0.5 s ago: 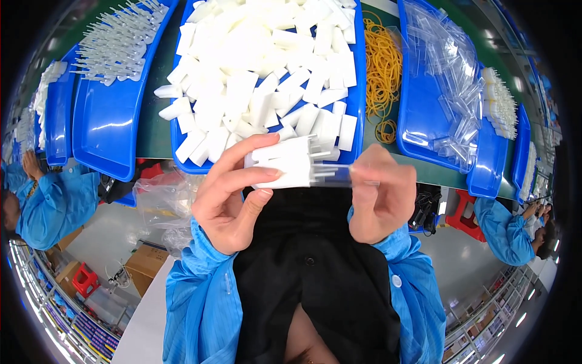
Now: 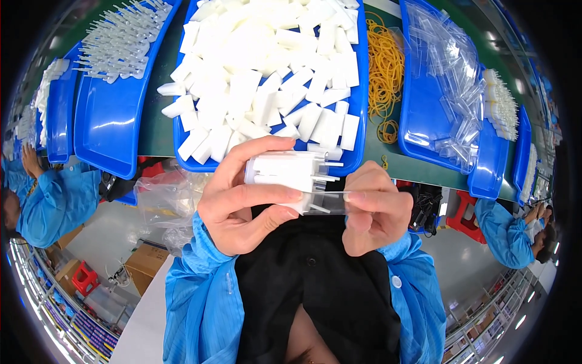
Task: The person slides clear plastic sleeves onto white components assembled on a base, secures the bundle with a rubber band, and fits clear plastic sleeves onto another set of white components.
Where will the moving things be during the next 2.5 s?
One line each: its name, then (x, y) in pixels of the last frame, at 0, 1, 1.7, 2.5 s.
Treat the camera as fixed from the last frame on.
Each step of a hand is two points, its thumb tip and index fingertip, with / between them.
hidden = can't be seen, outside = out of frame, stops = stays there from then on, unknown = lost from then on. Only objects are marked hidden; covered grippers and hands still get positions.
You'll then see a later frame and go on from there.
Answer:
white component assembly with pins: (284, 178) (290, 173) (297, 174) (300, 178)
clear plastic sleeve: (331, 203) (346, 173) (345, 172) (319, 185)
left hand: (299, 213)/(297, 192) (269, 202)/(266, 157) (285, 211)/(276, 150) (289, 212)/(284, 154)
right hand: (332, 219)/(353, 196) (359, 174)/(362, 159) (360, 174)/(357, 152) (331, 199)/(337, 177)

